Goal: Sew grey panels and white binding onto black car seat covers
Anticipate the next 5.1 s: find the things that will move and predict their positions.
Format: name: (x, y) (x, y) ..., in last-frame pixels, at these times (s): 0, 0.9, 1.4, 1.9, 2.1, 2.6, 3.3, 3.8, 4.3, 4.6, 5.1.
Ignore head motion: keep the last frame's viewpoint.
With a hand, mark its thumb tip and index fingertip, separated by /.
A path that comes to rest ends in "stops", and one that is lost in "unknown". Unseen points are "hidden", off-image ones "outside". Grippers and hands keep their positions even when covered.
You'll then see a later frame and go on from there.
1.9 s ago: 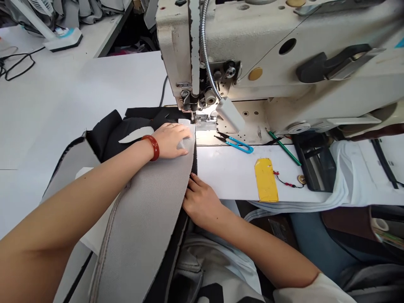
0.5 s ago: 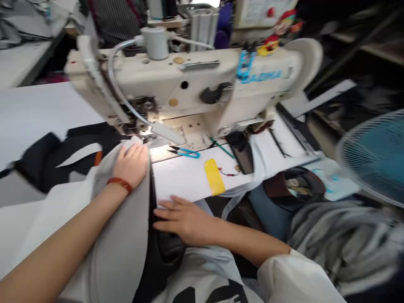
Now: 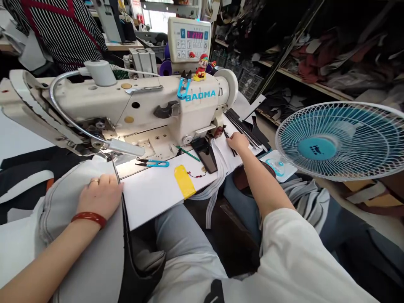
black and grey car seat cover: (79, 227) (79, 230) (79, 226) (79, 225) (80, 226) (82, 228) (50, 277) (44, 259) (49, 253) (45, 256) (52, 248)
grey strip with black edge: hidden hidden hidden (230, 123) (232, 123) (235, 122) (141, 212) (130, 212) (121, 209) (126, 214) (125, 210)
thin black plastic strip: (229, 138) (233, 130) (237, 135) hidden hidden hidden hidden hidden hidden hidden hidden
left hand: (122, 183)/(115, 185) (124, 190)/(116, 187) (123, 190)/(117, 187) (123, 189)/(118, 187) (123, 189)/(118, 187) (123, 190)/(120, 183) (108, 189)/(115, 186) (95, 185)/(110, 177) (102, 184)/(113, 178) (100, 184)/(113, 175) (100, 184)/(113, 173)
right hand: (229, 139)/(230, 140) (242, 130)/(240, 129) (249, 132)/(250, 128) (234, 132)/(235, 126) (233, 133)/(236, 127) (240, 128)/(243, 123) (138, 199)/(128, 199) (129, 209)/(126, 198) (119, 202)/(119, 191) (121, 205)/(113, 193) (121, 200)/(113, 188)

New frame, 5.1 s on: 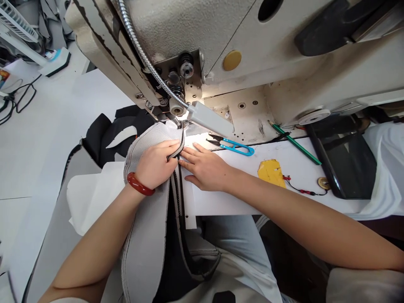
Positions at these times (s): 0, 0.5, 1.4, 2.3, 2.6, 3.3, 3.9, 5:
black and grey car seat cover: (133, 206) (133, 208) (134, 210) (133, 212) (138, 203) (133, 218) (135, 213) (128, 223)
grey strip with black edge: (188, 190) (188, 192) (188, 192) (188, 191) (187, 178) (184, 176) (187, 171) hidden
left hand: (169, 157)/(182, 145) (172, 158)/(183, 147) (174, 161)/(184, 149) (177, 159)/(185, 152) (178, 147)/(184, 143) (175, 155)/(179, 153) (183, 150)/(179, 149) (167, 186)/(175, 185)
right hand: (185, 179)/(179, 162) (184, 178)/(179, 161) (182, 190)/(180, 170) (184, 189)/(181, 171) (184, 173)/(183, 160) (187, 226)/(181, 228) (179, 230)/(192, 235) (167, 152)/(159, 134)

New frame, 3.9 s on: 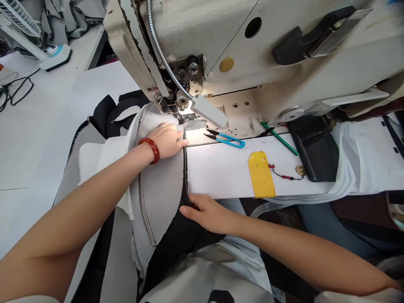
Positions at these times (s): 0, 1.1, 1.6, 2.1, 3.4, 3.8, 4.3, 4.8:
black and grey car seat cover: (139, 194) (132, 205) (137, 200) (131, 193) (138, 191) (140, 187) (140, 192) (139, 192)
left hand: (184, 141)/(180, 141) (169, 171)/(175, 172) (113, 124)/(109, 132) (176, 129)/(177, 139) (180, 155)/(183, 133) (175, 142)/(182, 129) (187, 152)/(177, 146) (179, 148)/(178, 150)
right hand: (179, 208)/(191, 214) (169, 142)/(162, 127) (165, 146)/(155, 129) (172, 169)/(169, 167) (184, 173)/(185, 178) (188, 162)/(180, 161) (183, 186)/(175, 173) (189, 171)/(181, 167)

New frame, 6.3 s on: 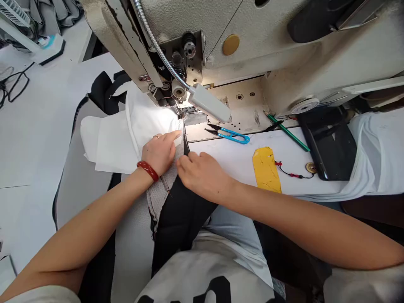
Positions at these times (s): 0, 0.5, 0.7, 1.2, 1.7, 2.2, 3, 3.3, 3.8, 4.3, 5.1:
black and grey car seat cover: (136, 185) (134, 186) (136, 186) (133, 187) (132, 185) (131, 180) (128, 173) (124, 182) (129, 180) (125, 166) (110, 143)
left hand: (169, 146)/(178, 134) (168, 143)/(177, 138) (173, 146)/(175, 144) (176, 144)/(179, 149) (179, 155)/(185, 149) (180, 144)/(183, 138) (176, 149)/(175, 139) (166, 149)/(171, 144) (166, 147)/(178, 139) (169, 139)/(174, 134) (177, 126)/(178, 129)
right hand: (185, 169)/(182, 170) (182, 171)/(184, 177) (181, 169)/(181, 174) (182, 167)/(182, 172) (192, 176)/(190, 169) (193, 155)/(189, 157) (184, 158)/(184, 148) (189, 206)/(175, 181) (179, 201)/(171, 180) (163, 183)/(163, 162) (155, 161)/(148, 158)

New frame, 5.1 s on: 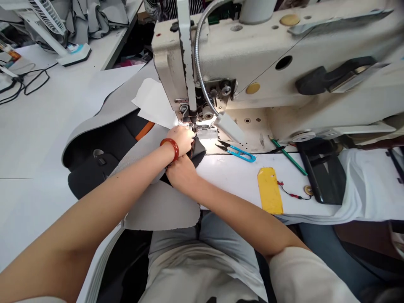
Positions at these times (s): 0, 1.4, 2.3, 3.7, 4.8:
black and grey car seat cover: (129, 147) (130, 152) (129, 151) (133, 150) (139, 145)
right hand: (167, 168)/(160, 165) (192, 160)/(186, 152) (189, 163)/(184, 154) (190, 160)/(185, 160) (185, 164)/(182, 161)

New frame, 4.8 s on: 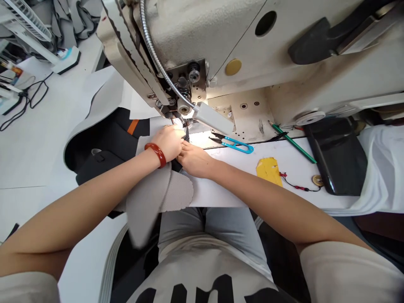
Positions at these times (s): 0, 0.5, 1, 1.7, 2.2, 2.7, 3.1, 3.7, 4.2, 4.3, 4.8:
black and grey car seat cover: (126, 147) (124, 149) (122, 147) (126, 145) (119, 135) (119, 147) (113, 144) (115, 149) (115, 147) (115, 145) (121, 141)
left hand: (180, 140)/(181, 143) (176, 145)/(180, 145) (176, 144)/(178, 147) (183, 138)/(181, 142) (176, 140)/(180, 139) (176, 156)/(186, 151) (164, 135)/(170, 142) (172, 144)/(181, 138) (174, 142)/(181, 133) (175, 141)/(182, 131) (172, 137)/(181, 123)
right hand: (179, 161)/(175, 158) (185, 159)/(182, 161) (183, 154)/(180, 157) (183, 152)/(181, 153) (171, 163)/(167, 163) (190, 142)/(187, 135) (187, 146)/(185, 143) (185, 143)/(185, 139) (187, 139)/(186, 135) stops

